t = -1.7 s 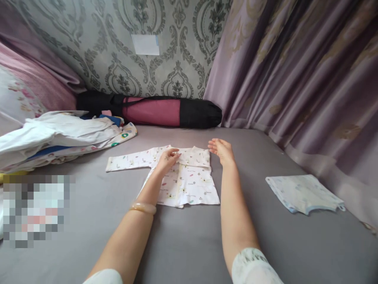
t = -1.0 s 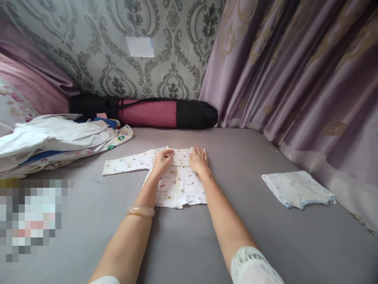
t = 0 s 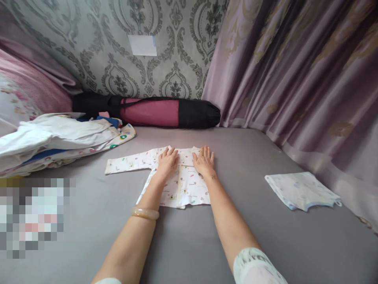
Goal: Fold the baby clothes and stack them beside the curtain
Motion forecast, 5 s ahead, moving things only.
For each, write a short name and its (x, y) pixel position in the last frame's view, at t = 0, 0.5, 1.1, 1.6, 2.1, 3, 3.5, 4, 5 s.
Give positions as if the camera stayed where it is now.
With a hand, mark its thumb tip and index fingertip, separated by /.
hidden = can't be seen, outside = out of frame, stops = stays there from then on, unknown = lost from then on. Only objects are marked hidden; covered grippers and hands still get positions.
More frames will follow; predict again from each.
white patterned baby shirt: (184, 177) (184, 177) (176, 176) stops
left hand: (177, 158)/(178, 153) (178, 158)/(178, 153) (149, 153)/(147, 148) (141, 154)/(139, 151) (122, 159)/(116, 158) (117, 160)/(115, 161) (115, 142)/(114, 144) (141, 136)/(138, 139) (156, 158)/(159, 149)
right hand: (195, 153)/(203, 148) (194, 152)/(201, 147) (179, 156)/(184, 148) unknown

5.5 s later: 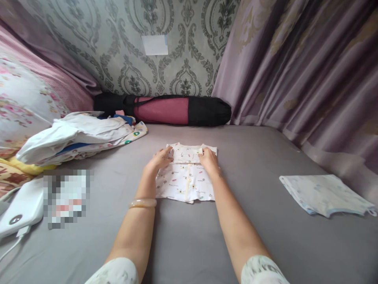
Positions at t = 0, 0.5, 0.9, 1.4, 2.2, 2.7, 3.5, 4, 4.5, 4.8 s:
white patterned baby shirt: (189, 172) (190, 171) (191, 172) (190, 172) (190, 172) (190, 171) (190, 174) (190, 175) (190, 172) (190, 160)
left hand: (172, 160)/(174, 150) (182, 153)/(186, 146) (182, 158)/(185, 151) (184, 156)/(181, 149) (179, 152)/(173, 147) (176, 152)/(170, 147) (159, 186)/(152, 188) (161, 189)/(162, 179) (161, 179)/(164, 176) (165, 155)/(166, 156)
right hand: (201, 155)/(200, 153) (190, 155)/(191, 147) (185, 161)/(187, 151) unknown

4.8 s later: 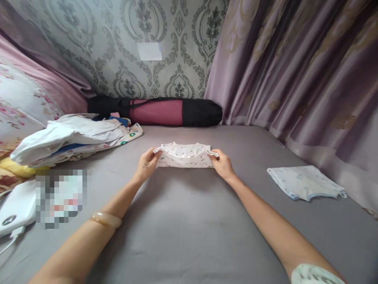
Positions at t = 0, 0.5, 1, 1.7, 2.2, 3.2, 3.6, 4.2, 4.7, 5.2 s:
left hand: (162, 152)/(163, 153) (164, 147)/(161, 144) (164, 148)/(168, 145) (182, 145)/(183, 141) (183, 152)/(182, 147) (177, 150)/(172, 145) (175, 150)/(170, 145) (168, 145)/(165, 142) (158, 146)/(160, 141) (156, 147)/(158, 141)
right hand: (210, 154)/(209, 154) (210, 148)/(210, 146) (212, 150)/(207, 147) (188, 150)/(187, 141) (184, 154)/(183, 147) (193, 150)/(197, 145) (195, 150)/(199, 145) (193, 149)/(195, 143) (179, 152)/(181, 147) (173, 152)/(177, 146)

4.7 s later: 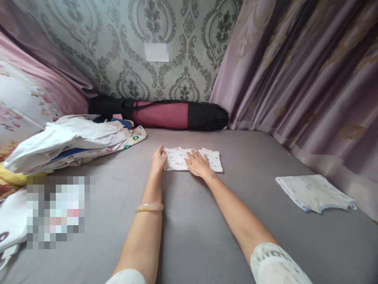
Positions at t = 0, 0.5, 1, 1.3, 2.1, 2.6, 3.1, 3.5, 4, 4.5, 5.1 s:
white patterned baby shirt: (191, 160) (191, 160) (192, 160) (191, 159) (191, 160) (192, 160) (193, 160) (193, 160) (192, 160) (192, 160) (198, 145)
left hand: (163, 151)/(164, 145) (161, 152)/(163, 146) (159, 152)/(161, 145) (158, 150)/(161, 144) (164, 148)/(166, 144) (176, 150)/(178, 145) (188, 157)/(188, 151) (190, 159)/(184, 152) (175, 152)/(178, 147) (176, 152)/(175, 149) (177, 141)/(178, 140)
right hand: (186, 159)/(187, 153) (179, 159)/(182, 151) (173, 158)/(174, 151) (163, 159)/(164, 149) (185, 157)/(186, 151) (195, 154)/(195, 149) (200, 153)/(202, 148) (201, 153)/(204, 149) (211, 154)/(205, 149) (210, 152)/(207, 152) (223, 147)/(213, 145)

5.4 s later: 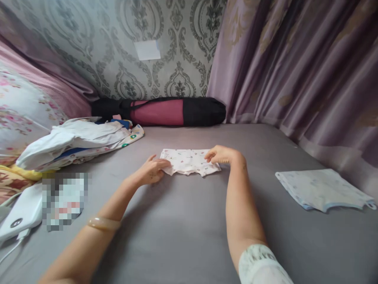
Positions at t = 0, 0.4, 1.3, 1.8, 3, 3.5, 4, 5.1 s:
left hand: (159, 173)/(172, 167) (181, 157)/(185, 152) (187, 160)/(186, 153) (186, 160)/(182, 152) (175, 156)/(167, 150) (166, 151)/(164, 148) (159, 150)/(157, 144) (157, 150)/(157, 145)
right hand: (213, 163)/(203, 160) (188, 158)/(185, 151) (189, 161)/(188, 152) (192, 160)/(193, 151) (203, 157)/(209, 150) (196, 155)/(202, 148) (182, 156)/(185, 148) (161, 158)/(164, 150)

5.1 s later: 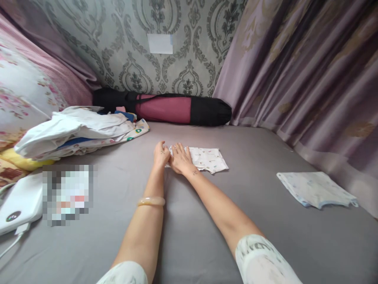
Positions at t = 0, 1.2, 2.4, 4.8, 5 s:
white patterned baby shirt: (196, 159) (195, 159) (194, 159) (316, 183) (321, 185)
left hand: (166, 147)/(165, 141) (191, 155)/(189, 148) (181, 153)/(174, 147) (297, 175)/(291, 176) (301, 178)/(295, 180)
right hand: (171, 155)/(173, 147) (195, 156)/(194, 148) (206, 153)/(213, 150) (351, 179)/(342, 181) (359, 178)/(350, 178)

